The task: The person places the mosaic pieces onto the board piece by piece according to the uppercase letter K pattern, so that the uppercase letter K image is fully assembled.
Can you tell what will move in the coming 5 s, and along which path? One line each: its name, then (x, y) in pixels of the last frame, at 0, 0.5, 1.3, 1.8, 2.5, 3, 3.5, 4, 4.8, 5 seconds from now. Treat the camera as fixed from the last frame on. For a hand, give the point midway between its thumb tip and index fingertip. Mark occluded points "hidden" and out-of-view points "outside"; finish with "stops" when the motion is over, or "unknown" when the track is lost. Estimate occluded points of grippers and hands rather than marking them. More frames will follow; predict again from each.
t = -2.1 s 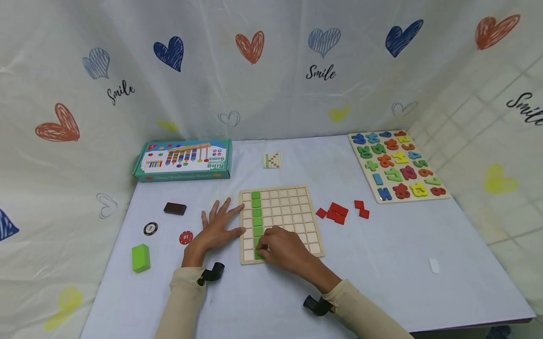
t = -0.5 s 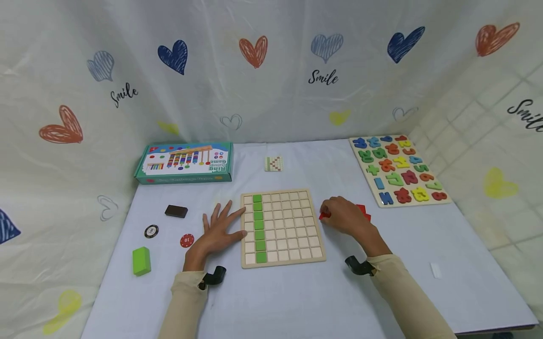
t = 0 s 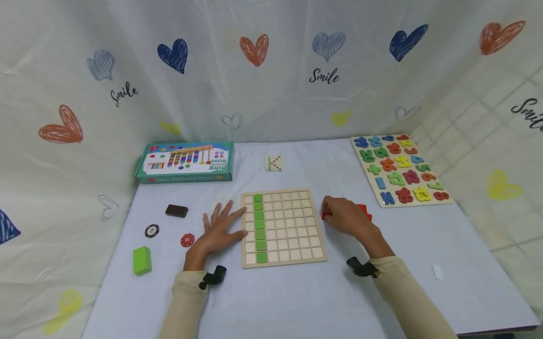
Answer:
red square tile: (324, 215) (299, 209) (269, 224) stops
red square tile: (346, 215) (346, 215) (346, 215) (346, 215) (346, 215) (347, 214) (347, 213) (349, 211) (290, 206) (280, 209)
right hand: (331, 215) (305, 212) (275, 224) (276, 225) (297, 218) (349, 213) (355, 217) (357, 214) (297, 208) (287, 210)

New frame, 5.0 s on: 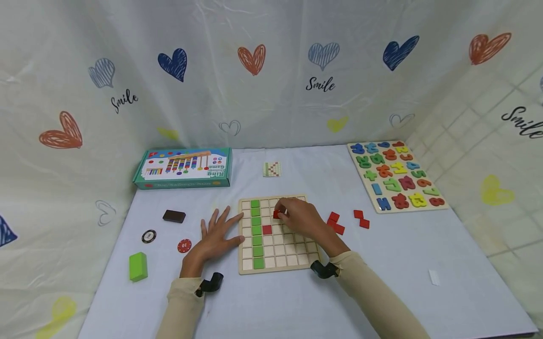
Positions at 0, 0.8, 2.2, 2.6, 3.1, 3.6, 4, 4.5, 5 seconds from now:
red square tile: (333, 217) (333, 217) (333, 217) (334, 216) (334, 216) (333, 215) (316, 208) (285, 209) (285, 211)
right hand: (284, 214) (282, 220) (333, 213) (338, 216) (341, 218) (342, 218) (324, 208) (292, 209) (292, 209)

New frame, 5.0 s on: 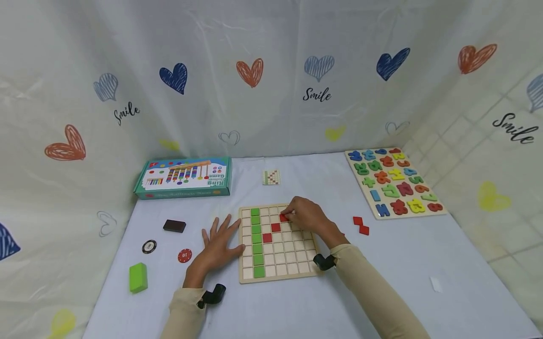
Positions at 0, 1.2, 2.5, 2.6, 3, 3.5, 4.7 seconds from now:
red square tile: (358, 220) hidden (352, 215) (343, 209) (302, 202) (292, 207) (292, 208)
right hand: (291, 216) (356, 217) (357, 215) (348, 210) (310, 200) (299, 207) (320, 214)

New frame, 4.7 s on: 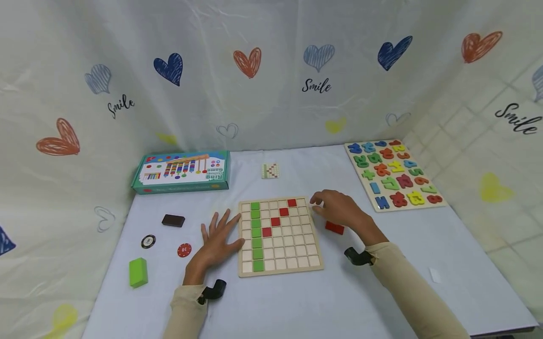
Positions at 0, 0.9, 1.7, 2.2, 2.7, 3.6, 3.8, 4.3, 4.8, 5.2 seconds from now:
red square tile: (330, 226) (330, 224) (308, 219) (272, 235) (278, 241) stops
right hand: (320, 208) (340, 228) (317, 219) (279, 235) (284, 241) (284, 244) (289, 239) (353, 234) (349, 232) (346, 228)

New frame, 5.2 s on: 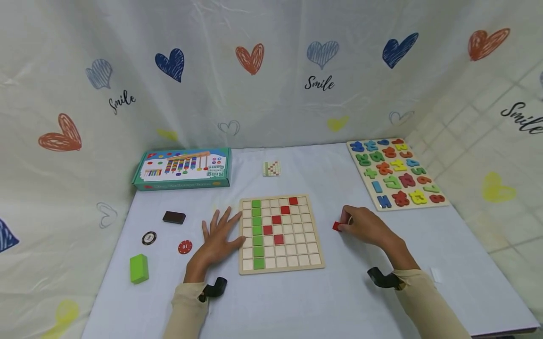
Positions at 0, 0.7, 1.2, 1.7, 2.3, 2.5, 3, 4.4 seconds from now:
red square tile: (337, 226) (315, 229) (292, 257) (290, 250) (291, 251) (291, 251) hidden (290, 248)
right hand: (348, 227) (324, 230) (301, 258) (297, 247) (296, 249) (295, 248) (292, 253) (375, 223)

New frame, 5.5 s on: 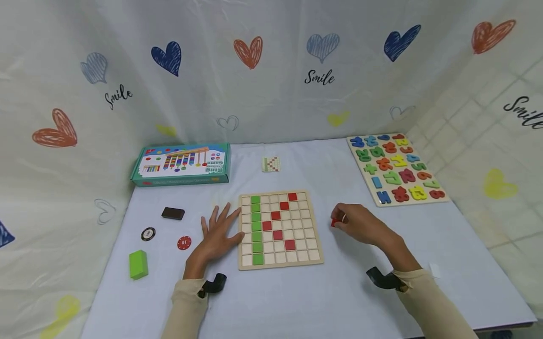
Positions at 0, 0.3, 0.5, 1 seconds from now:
red square tile: (335, 223) (306, 239) (300, 255) (302, 256)
right hand: (341, 224) (313, 244) (306, 256) (309, 258)

